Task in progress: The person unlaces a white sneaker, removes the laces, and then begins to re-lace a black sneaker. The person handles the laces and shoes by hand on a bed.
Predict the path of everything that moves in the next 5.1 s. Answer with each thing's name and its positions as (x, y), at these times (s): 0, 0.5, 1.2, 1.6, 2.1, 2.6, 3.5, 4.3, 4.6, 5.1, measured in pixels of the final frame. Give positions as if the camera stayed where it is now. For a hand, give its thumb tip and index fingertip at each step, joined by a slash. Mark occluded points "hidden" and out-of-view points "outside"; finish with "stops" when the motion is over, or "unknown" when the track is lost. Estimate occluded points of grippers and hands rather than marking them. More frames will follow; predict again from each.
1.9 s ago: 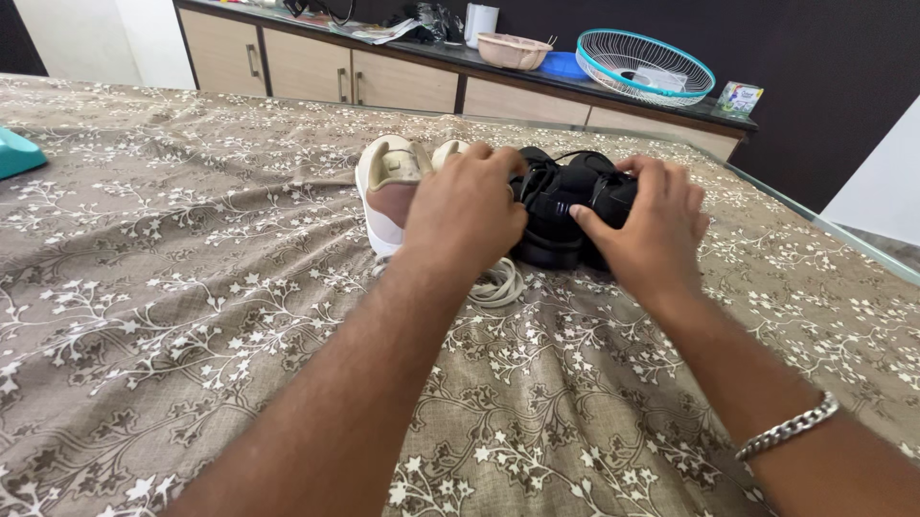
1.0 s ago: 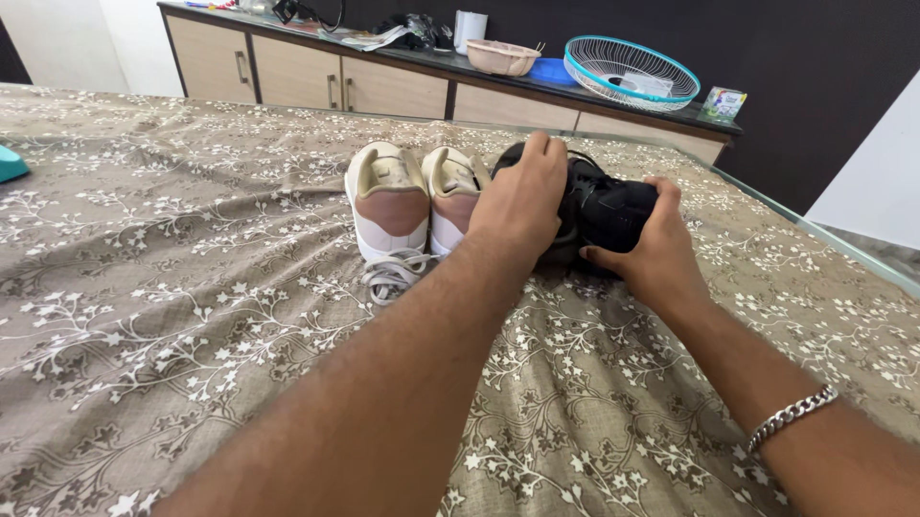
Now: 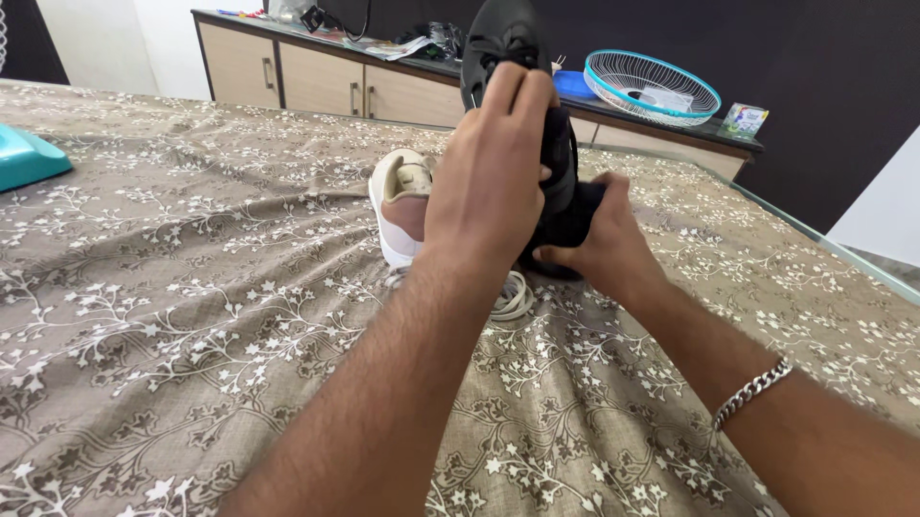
black sneaker: (525, 108) (554, 122) (567, 177) (560, 178) (570, 191) (564, 191) (572, 182) (569, 179) stops
black sneaker: (572, 223) (615, 197) (615, 197) (615, 197) (615, 197) (615, 197) (615, 197) (615, 197) hidden hidden
black shoelace: (515, 52) (560, 97) (584, 175) (584, 175) (599, 188) (592, 171) (592, 171) (592, 171) (592, 171) (594, 181)
left hand: (530, 170)/(542, 106) (559, 239)/(589, 206) (599, 294)/(557, 234) (564, 248)/(521, 187) (564, 229)/(542, 188) (575, 251)/(521, 244) (573, 236)/(530, 224) (567, 243)/(536, 219) (616, 227)/(580, 179) (593, 228)/(571, 182)
right hand: (537, 255)/(599, 178) (639, 174)/(610, 188) (603, 228)/(588, 246) (610, 226)/(593, 210) (636, 212)/(630, 198) (626, 201)/(610, 212) (624, 235)/(598, 245) (626, 236)/(611, 245) (624, 166)/(614, 146) (598, 194)/(595, 169)

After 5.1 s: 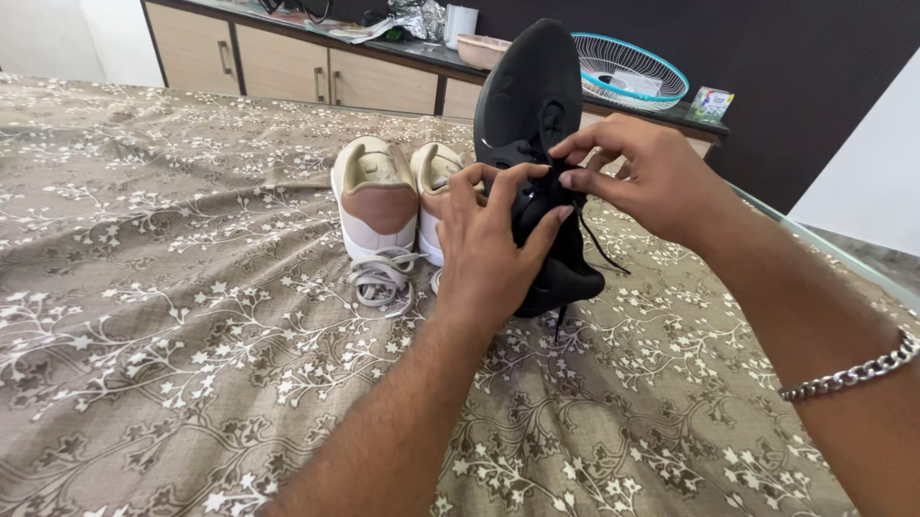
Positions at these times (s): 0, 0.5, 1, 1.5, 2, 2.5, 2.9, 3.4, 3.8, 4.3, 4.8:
black shoelace: (558, 169) (559, 157) (550, 170) (553, 175) (567, 183) (573, 183) (583, 189) (573, 178) stops
left hand: (560, 219)/(537, 171) (562, 239)/(529, 176) (557, 236)/(526, 173) (540, 195)/(527, 179) (557, 194)/(551, 175) (560, 210)/(550, 175) (560, 214)/(550, 183) (538, 202)/(538, 198) (534, 202)/(534, 198) (515, 196)/(535, 192) (518, 193)/(510, 186)
right hand: (565, 183)/(561, 156) (572, 154)/(580, 143) (556, 187)/(564, 173) (557, 205)/(568, 183) (567, 203)/(570, 180) (574, 208)/(578, 190) (572, 212)/(578, 186) (570, 200)/(579, 192) (569, 200)/(580, 186) (566, 197)/(574, 174) (562, 211)/(564, 197)

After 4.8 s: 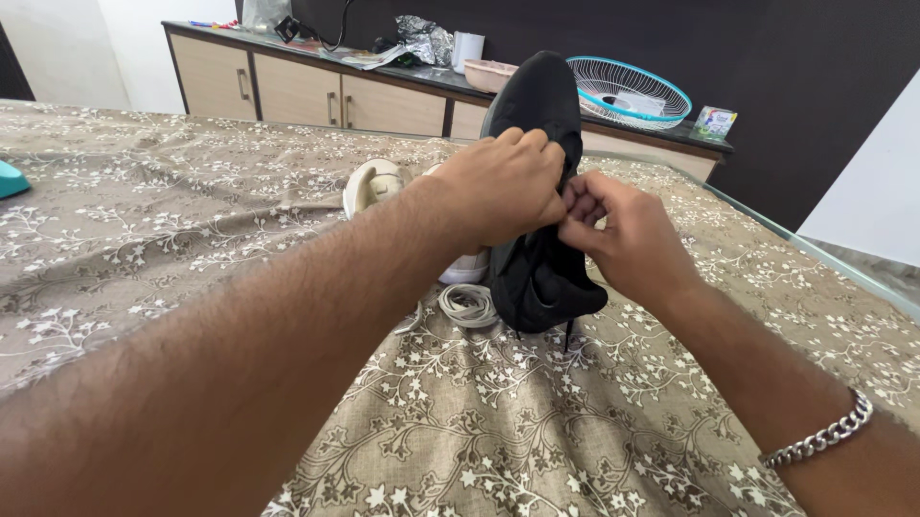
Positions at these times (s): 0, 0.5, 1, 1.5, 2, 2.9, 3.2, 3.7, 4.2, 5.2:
black shoelace: (566, 194) (572, 195) (570, 194) (566, 193) (599, 209) (531, 186) (488, 213) (543, 192) stops
left hand: (519, 209)/(511, 202) (558, 206)/(561, 193) (553, 186)/(549, 181) (544, 187)/(535, 187) (534, 183)/(524, 186) (468, 144)/(488, 176) (275, 178)/(345, 172) (214, 246)/(127, 272) (518, 233)/(477, 249) (528, 242)/(498, 252)
right hand: (561, 225)/(563, 211) (576, 208)/(587, 203) (578, 210)/(577, 212) (601, 213)/(576, 215) (817, 186)/(785, 202) (627, 235)/(639, 238) (594, 252)/(589, 264) (588, 255)/(578, 282) (589, 268)/(569, 304) (589, 266)/(577, 271)

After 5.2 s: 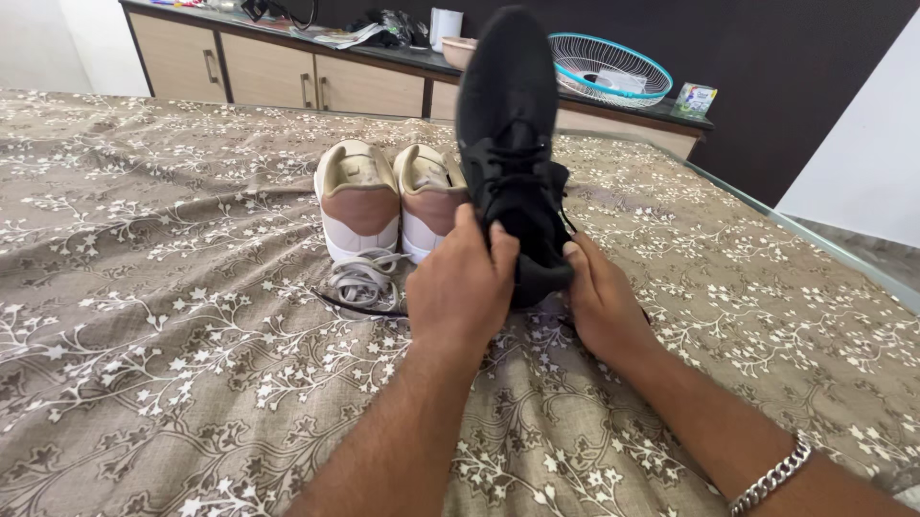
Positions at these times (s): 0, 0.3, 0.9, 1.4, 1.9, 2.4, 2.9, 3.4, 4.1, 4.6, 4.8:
black shoelace: (516, 169) (516, 169) (516, 169) (518, 182) (539, 192) (572, 197) (544, 200) (508, 198) (476, 185) stops
left hand: (507, 223)/(477, 233) (520, 227)/(464, 205) (511, 225)/(494, 178) (497, 223)/(463, 175) (494, 225)/(461, 176) (497, 222)/(458, 178) (495, 230)/(496, 207) (496, 204)/(483, 205) (217, 190)/(255, 202) (250, 222)/(144, 219) (264, 208)/(137, 161)
right hand: (569, 247)/(557, 253) (577, 247)/(554, 251) (573, 233)/(579, 236) (530, 191)/(538, 172) (569, 181)/(563, 200) (760, 157)/(741, 197) (703, 193)/(710, 195) (552, 230)/(541, 212) (574, 231)/(545, 218) (567, 234)/(561, 233) (567, 232)/(562, 237)

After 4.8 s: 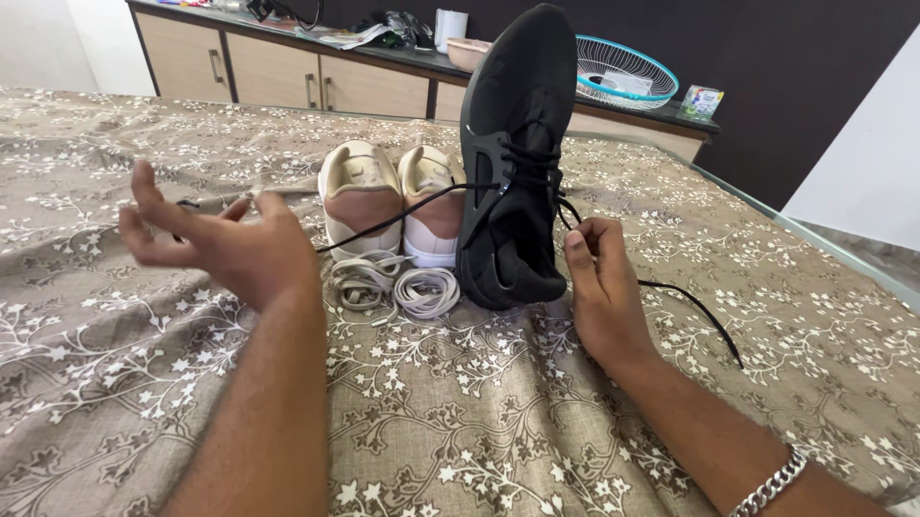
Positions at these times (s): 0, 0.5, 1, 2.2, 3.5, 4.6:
black shoelace: (486, 185) (519, 175) (546, 191) (532, 185) (528, 176) (522, 184)
left hand: (266, 209)/(137, 161) (414, 189)/(400, 170) (543, 200)/(540, 189) (515, 190)/(499, 186) (507, 224)/(472, 221) (503, 226)/(478, 222)
right hand: (575, 234)/(570, 240) (574, 235)/(573, 250) (561, 212)/(567, 214) (546, 211)/(560, 211) (537, 198)/(539, 193) (528, 199)/(533, 193)

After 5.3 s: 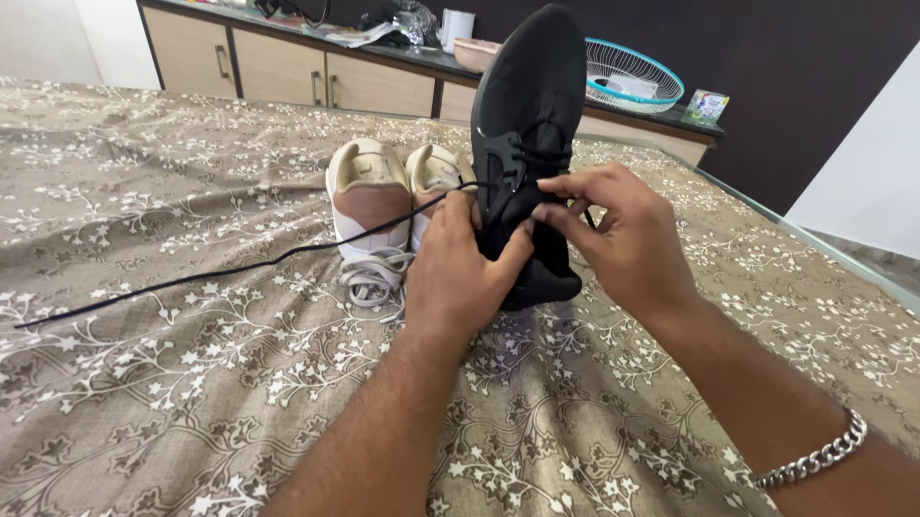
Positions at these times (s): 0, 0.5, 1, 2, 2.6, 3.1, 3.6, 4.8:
black shoelace: (535, 181) (520, 194) (534, 190) (533, 193) (536, 197) (539, 187) (534, 203) (532, 203)
left hand: (527, 230)/(476, 217) (526, 233)/(477, 229) (525, 233)/(480, 230) (526, 237)/(480, 230) (523, 237)/(479, 226) (525, 235)/(486, 224) (528, 232)/(475, 237) (525, 226)/(479, 234)
right hand: (543, 214)/(546, 184) (528, 212)/(528, 198) (551, 210)/(545, 188) (553, 208)/(548, 201) (547, 215)/(547, 203) (558, 222)/(551, 196) (546, 219)/(544, 204) (558, 219)/(553, 205)

